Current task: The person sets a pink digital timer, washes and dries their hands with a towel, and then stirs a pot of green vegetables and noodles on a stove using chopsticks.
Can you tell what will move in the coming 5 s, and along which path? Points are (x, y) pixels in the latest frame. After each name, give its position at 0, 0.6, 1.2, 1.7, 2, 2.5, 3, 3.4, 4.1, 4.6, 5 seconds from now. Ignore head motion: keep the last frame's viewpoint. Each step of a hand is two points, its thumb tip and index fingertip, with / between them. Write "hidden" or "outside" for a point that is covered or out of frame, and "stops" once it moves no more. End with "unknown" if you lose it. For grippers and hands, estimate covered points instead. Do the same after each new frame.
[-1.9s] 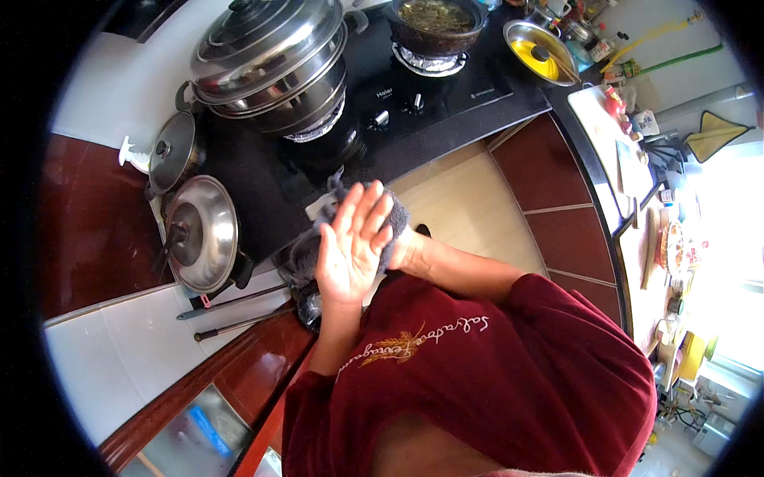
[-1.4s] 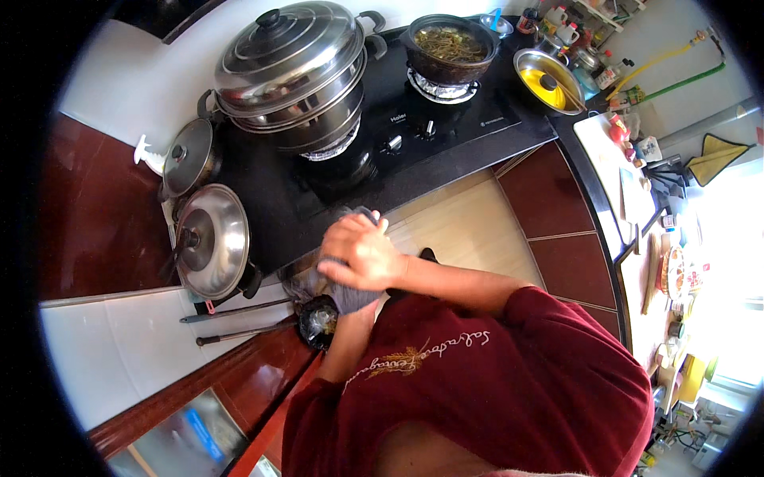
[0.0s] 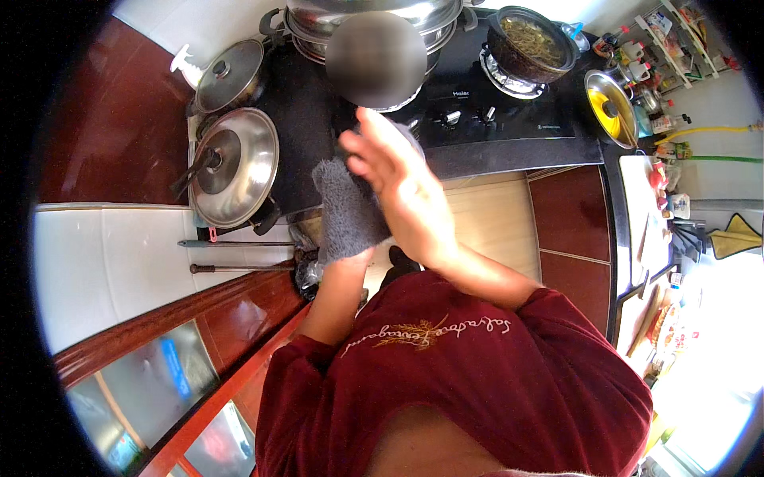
gray towel: (352, 209) (384, 180) (416, 235) (410, 231) (374, 233) (420, 208) (401, 217) (370, 214) (380, 170) (377, 147) (379, 150)
left hand: (338, 170)/(358, 141) (400, 203)/(399, 176) (393, 139)/(412, 138) (425, 135)/(423, 130) (365, 114)/(400, 107) (373, 157)/(414, 150) (340, 202)/(363, 193) (315, 213)/(323, 205) (321, 166)/(318, 168) (357, 165)/(352, 140) (362, 176)/(364, 151)
right hand: (404, 173)/(367, 126) (419, 173)/(386, 171) (362, 219)/(355, 193) (402, 171)/(387, 164) (368, 201)/(353, 191) (379, 190)/(382, 162) (390, 218)/(383, 197) (446, 184)/(426, 190) (438, 145)/(435, 146) (412, 160)/(406, 136) (410, 174)/(401, 148)

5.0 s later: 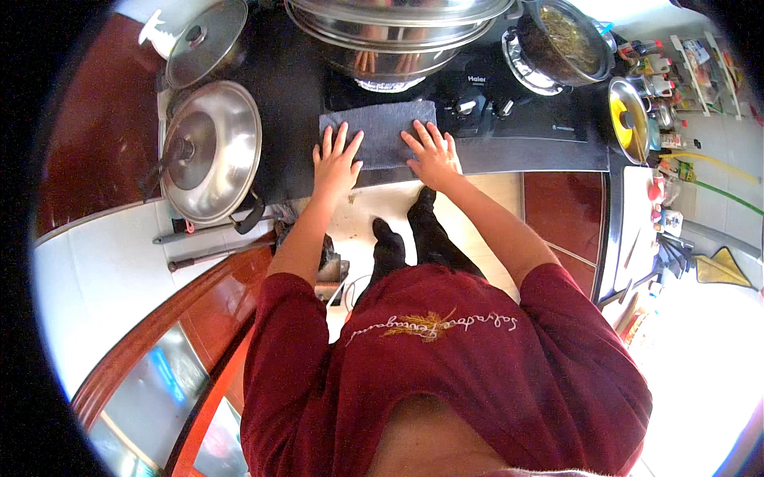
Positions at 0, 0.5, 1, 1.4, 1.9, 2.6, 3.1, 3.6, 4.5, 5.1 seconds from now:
silver stove knob: (466, 106) (466, 106) (466, 106) (466, 106) (466, 106) (456, 106) (441, 103) (442, 104) (439, 104) (433, 103)
left hand: (357, 162)/(361, 134) (368, 202)/(365, 182) (356, 245)/(353, 239) (512, 219)/(508, 209) (532, 211)/(527, 205) (444, 101)/(436, 96) (432, 96)/(422, 96) (433, 94)/(421, 94) (432, 94)/(420, 94) (427, 91)/(414, 94)
right hand: (411, 162)/(404, 134) (432, 191)/(435, 177) (455, 210)/(452, 200) (556, 215)/(553, 212) (568, 244)/(565, 239) (535, 247)/(531, 244) (540, 243)/(536, 242) stops

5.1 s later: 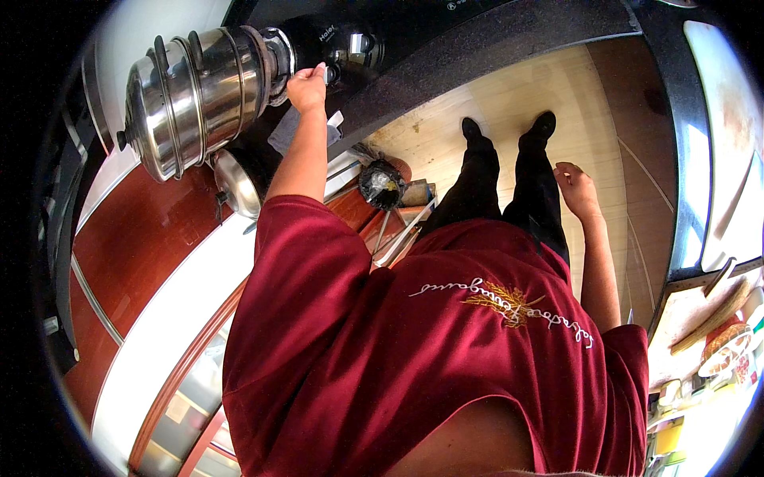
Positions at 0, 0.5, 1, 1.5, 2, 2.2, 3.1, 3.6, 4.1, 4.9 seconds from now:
left hand: (322, 64)/(318, 72) (320, 65)/(317, 73) (334, 83)/(335, 95) (456, 164)/(460, 148) (487, 150)/(491, 141) (488, 146)/(491, 138) (450, 82)/(459, 78) (460, 72)/(468, 68) (437, 93)/(443, 85) (435, 92)/(442, 85)
right hand: (558, 170)/(559, 167) (557, 169)/(558, 167) (561, 165)/(562, 163) (560, 156)/(562, 152) (578, 174)/(582, 168) (571, 161)/(576, 154) unknown

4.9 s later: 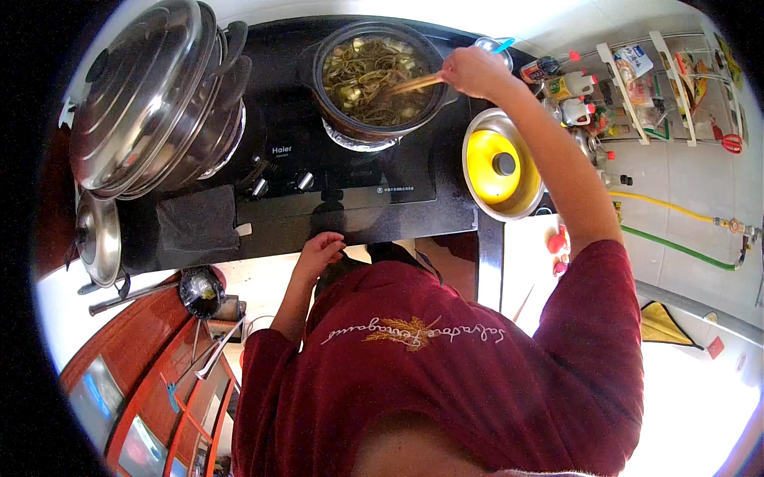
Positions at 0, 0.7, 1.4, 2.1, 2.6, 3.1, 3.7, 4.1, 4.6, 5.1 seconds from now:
pair of wooden chopsticks: (418, 83) (431, 84) (453, 76) (430, 74) (402, 75) (403, 67) (438, 51) (442, 62) (436, 66) (423, 79)
right hand: (444, 77)/(452, 75) (473, 72)/(483, 72) (474, 64)/(485, 62) (470, 63)/(481, 66) (443, 67)/(452, 68) (441, 59)/(457, 64) (474, 57)/(487, 62) (477, 67)/(487, 69) (460, 67)/(467, 67) (443, 81)/(449, 86)

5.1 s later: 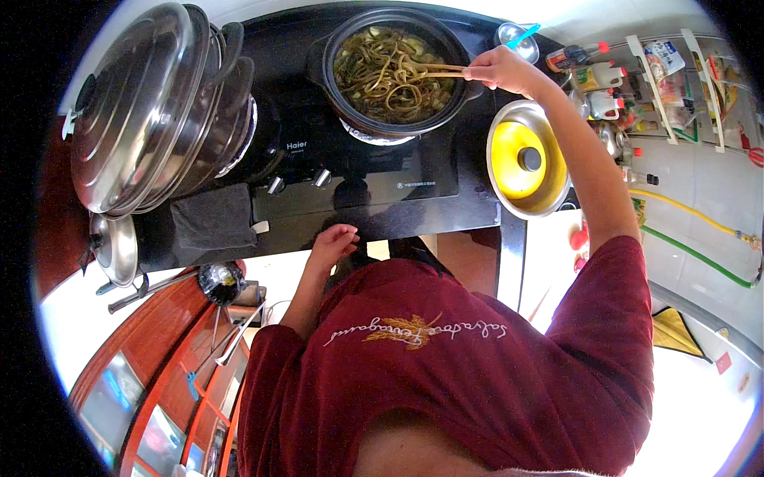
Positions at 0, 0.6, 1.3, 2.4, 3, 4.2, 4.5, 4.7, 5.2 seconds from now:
pair of wooden chopsticks: (444, 70) (450, 66) (467, 76) (439, 77) (474, 78) (474, 86) (448, 85) (450, 112) (469, 85)
right hand: (466, 73)/(472, 78) (478, 66)/(473, 82) (494, 68)/(507, 65) (459, 80)/(464, 88) (504, 63)/(528, 72) (526, 85)/(537, 90) (486, 89)/(496, 94) (495, 107)/(503, 111) (504, 79)/(520, 80)

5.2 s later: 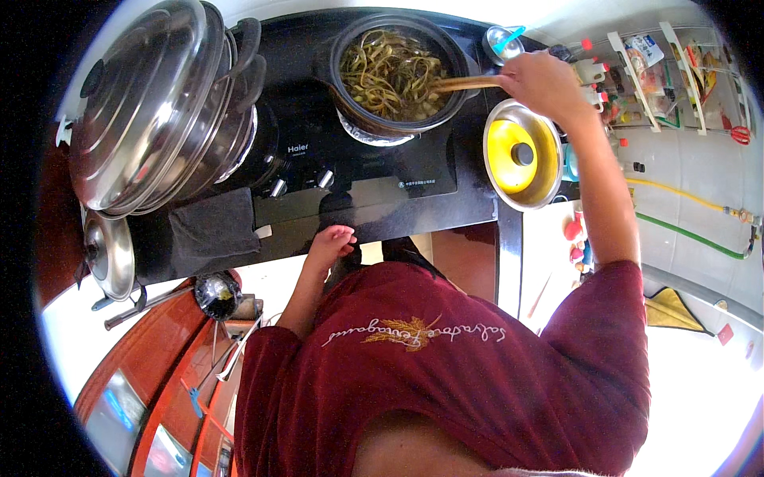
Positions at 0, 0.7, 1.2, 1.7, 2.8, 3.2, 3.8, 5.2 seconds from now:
pair of wooden chopsticks: (468, 83) (413, 73) (408, 56) (419, 42) (402, 69) (429, 93) (451, 73) (445, 96)
left hand: (349, 233)/(352, 231) (353, 235)/(355, 234) (349, 237)/(352, 236) (347, 232)/(350, 230) (342, 229)/(345, 228) (250, 237)/(253, 233) (253, 238)/(255, 234) (282, 227)/(286, 224)
right hand: (500, 77)/(514, 78) (450, 82)/(463, 84) (446, 57)/(461, 57) (452, 52)/(459, 53) (426, 71)/(440, 71) (457, 85)/(470, 84) (489, 70)/(498, 70) (479, 86)/(489, 85)

